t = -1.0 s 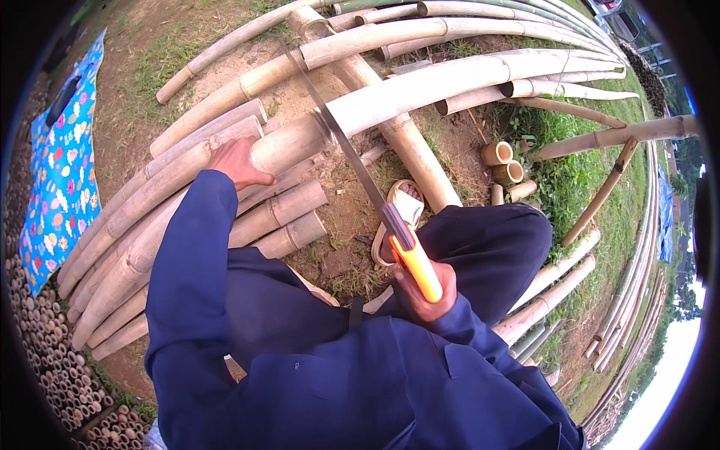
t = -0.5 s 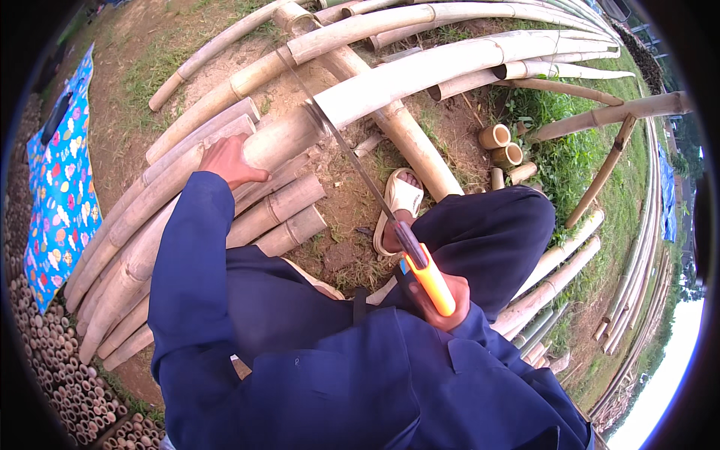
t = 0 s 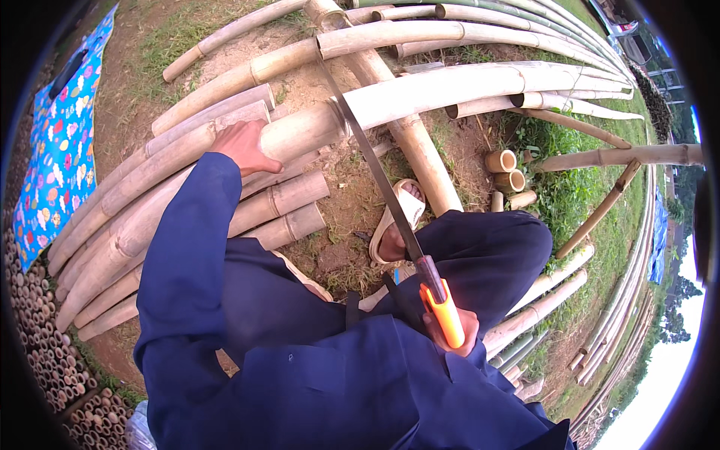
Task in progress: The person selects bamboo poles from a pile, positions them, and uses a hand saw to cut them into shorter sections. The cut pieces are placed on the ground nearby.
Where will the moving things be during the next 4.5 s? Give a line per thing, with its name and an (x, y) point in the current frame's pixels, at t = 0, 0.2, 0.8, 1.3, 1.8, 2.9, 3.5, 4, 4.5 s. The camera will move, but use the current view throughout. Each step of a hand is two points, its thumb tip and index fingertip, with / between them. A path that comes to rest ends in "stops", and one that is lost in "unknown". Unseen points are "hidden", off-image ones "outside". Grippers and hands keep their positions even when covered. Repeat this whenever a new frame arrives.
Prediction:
hand saw with orange handle: (416, 254) (369, 118) (361, 136) (362, 130) (364, 130) (438, 227) (404, 126) (405, 126) (417, 187)
left hand: (274, 166)/(261, 132) (277, 160)/(267, 125) (276, 165)/(267, 137) (259, 165)/(242, 110) (269, 160)/(253, 121) (294, 150)/(275, 119) (298, 146)/(280, 113) (295, 147)/(278, 116) (289, 147)/(274, 113)
right hand: (428, 311)/(426, 300) (379, 191)/(385, 197) (376, 206)/(380, 209) (367, 195)/(370, 185) (373, 198)/(377, 191) (444, 283)/(448, 263) (416, 201)/(420, 202) (416, 209)/(419, 211) (425, 254)/(429, 252)

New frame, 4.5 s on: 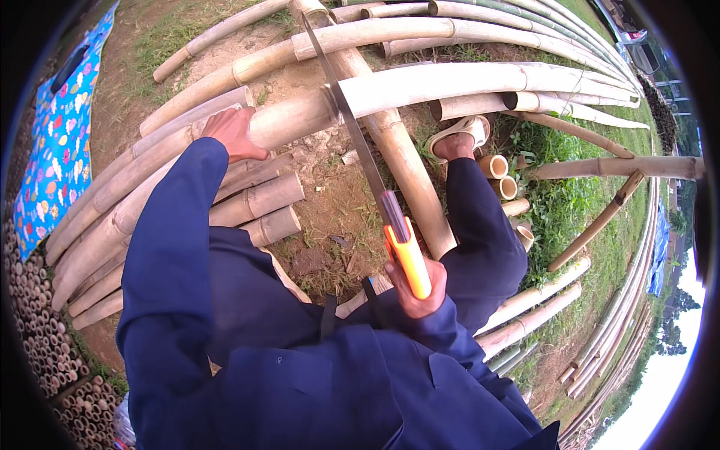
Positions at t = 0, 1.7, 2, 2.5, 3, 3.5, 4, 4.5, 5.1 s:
hand saw with orange handle: (382, 196) (410, 270) (383, 180) (401, 220) (406, 261) (402, 215) (381, 142) (374, 144) (413, 264)
right hand: (388, 267)/(392, 265) (411, 298)/(412, 295) (395, 259)/(399, 258) (401, 277)/(402, 266) (408, 302)/(408, 293) (408, 272)/(410, 265) (394, 232)/(395, 227) (386, 230)/(391, 237) (413, 305)/(413, 293)

